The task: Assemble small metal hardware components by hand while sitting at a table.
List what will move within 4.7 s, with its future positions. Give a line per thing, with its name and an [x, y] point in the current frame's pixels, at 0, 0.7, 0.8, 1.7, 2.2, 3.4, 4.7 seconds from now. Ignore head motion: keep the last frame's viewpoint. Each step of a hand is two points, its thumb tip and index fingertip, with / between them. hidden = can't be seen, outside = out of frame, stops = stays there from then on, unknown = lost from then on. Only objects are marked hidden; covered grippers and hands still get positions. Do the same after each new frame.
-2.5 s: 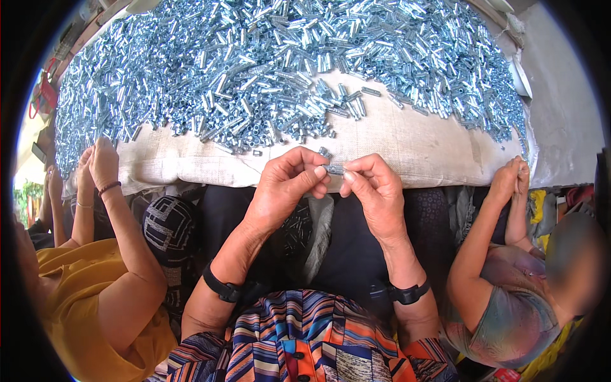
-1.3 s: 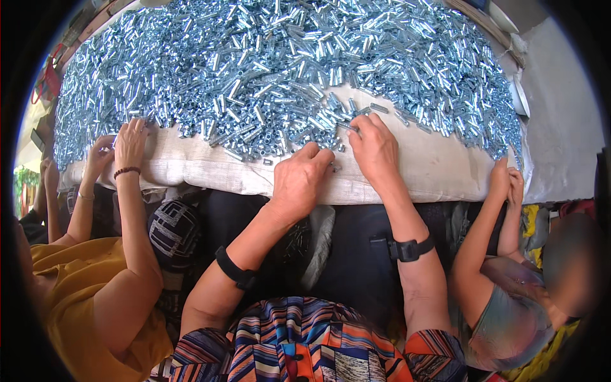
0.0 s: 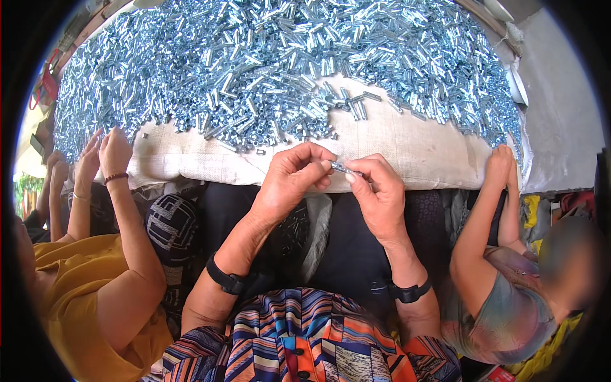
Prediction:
silver metal sleeve: [363, 111] [363, 111] [363, 111] [364, 107] [343, 142] [347, 168] [343, 171]
small metal cone nut: hidden hidden hidden hidden [323, 156] [334, 166] [337, 169]
left hand: [326, 163]/[332, 162] [344, 177]/[348, 170] [340, 178]/[344, 170] [324, 159]/[325, 154] [316, 158]/[322, 153] [326, 163]/[332, 161] [331, 170]/[335, 169]
right hand: [350, 175]/[348, 167] [354, 175]/[359, 171] [353, 175]/[358, 172] [368, 114]/[370, 104] [350, 154]/[346, 133] [351, 172]/[349, 167] [347, 176]/[347, 173]

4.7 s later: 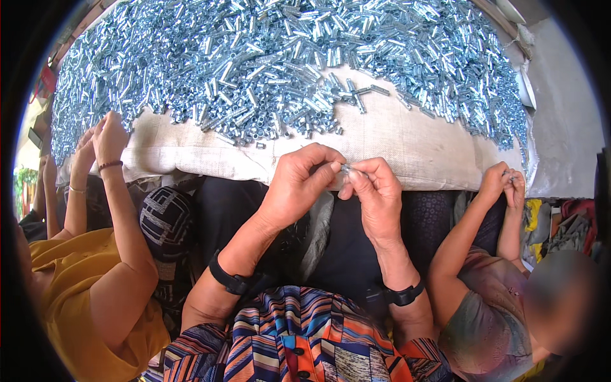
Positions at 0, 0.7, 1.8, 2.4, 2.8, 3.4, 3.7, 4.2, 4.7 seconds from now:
silver metal sleeve: hidden hidden hidden [376, 123] [362, 133] [337, 153] [331, 164] [336, 167] [343, 168]
small metal cone nut: hidden hidden hidden [293, 156] [291, 157] [311, 161] [324, 164] [327, 166] [330, 167]
left hand: [335, 167]/[338, 166] [333, 168]/[330, 164] [256, 149]/[251, 144] [292, 159]/[290, 160] [292, 159]/[290, 160] [310, 150]/[310, 150] [319, 156]/[321, 170] [324, 163]/[322, 173] [323, 165]/[328, 173]
right hand: [351, 175]/[351, 170] [346, 163]/[354, 161] [344, 146]/[353, 145] [366, 133]/[375, 131] [369, 134]/[379, 133] [351, 140]/[347, 149] [341, 155]/[336, 162] [341, 162]/[337, 164] [342, 166]/[343, 165]

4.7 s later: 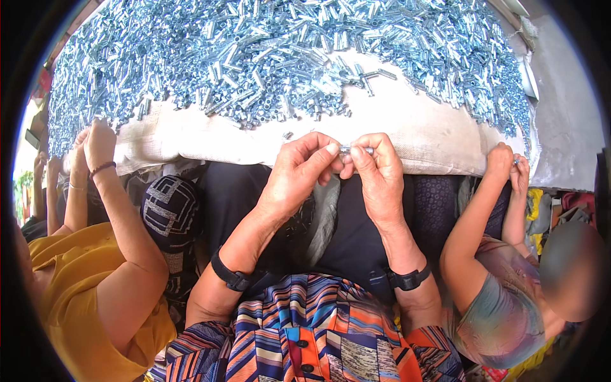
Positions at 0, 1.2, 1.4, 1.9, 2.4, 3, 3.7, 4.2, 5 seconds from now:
silver metal sleeve: [355, 150] [349, 154] [349, 155] [348, 152] [346, 154] [362, 152] [343, 157] hidden hidden
silver metal sleeve: hidden hidden hidden hidden hidden hidden hidden [303, 103] [338, 149]
small metal cone nut: [287, 135] [287, 135] [287, 135] [287, 135] [287, 135] [287, 135] [283, 134] [299, 137] [332, 143]
right hand: [354, 148]/[355, 147] [364, 149]/[354, 148] [364, 153]/[358, 153] [362, 156]/[359, 153] [353, 162]/[357, 158] [362, 157]/[366, 152] [341, 152]/[351, 152] [309, 107]/[308, 94] [344, 156]/[337, 147]

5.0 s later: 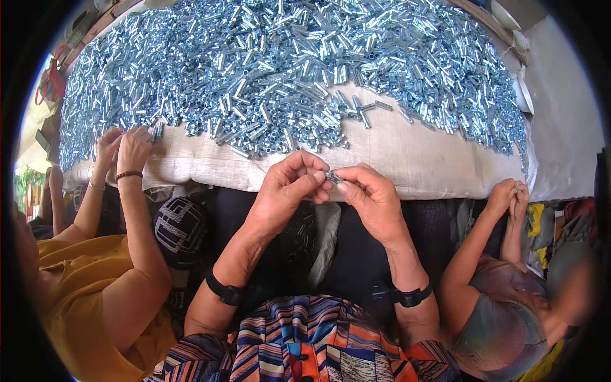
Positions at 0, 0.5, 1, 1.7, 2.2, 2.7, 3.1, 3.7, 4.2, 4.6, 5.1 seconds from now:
silver metal sleeve: hidden hidden hidden hidden [323, 140] [334, 168] [336, 174] [349, 172] [339, 177] hidden hidden
small metal cone nut: hidden hidden hidden hidden [288, 149] [318, 167] [323, 171] hidden hidden hidden hidden
left hand: [320, 173]/[325, 170] [328, 182]/[331, 177] [307, 176]/[306, 170] [296, 156]/[293, 150] [281, 147]/[284, 146] [311, 165]/[315, 162] [319, 169]/[320, 169] [335, 175]/[337, 172] [293, 156]/[290, 151] [299, 159]/[294, 155] [293, 156]/[287, 154]
right hand: [341, 186]/[335, 177] [346, 183]/[347, 181] [334, 177]/[343, 178] [332, 152]/[336, 149] [325, 146]/[329, 139] [352, 168]/[347, 166] [352, 175]/[348, 172] [357, 175]/[357, 171] [338, 176]/[345, 174] [329, 139]/[337, 133] [336, 143]/[333, 124]

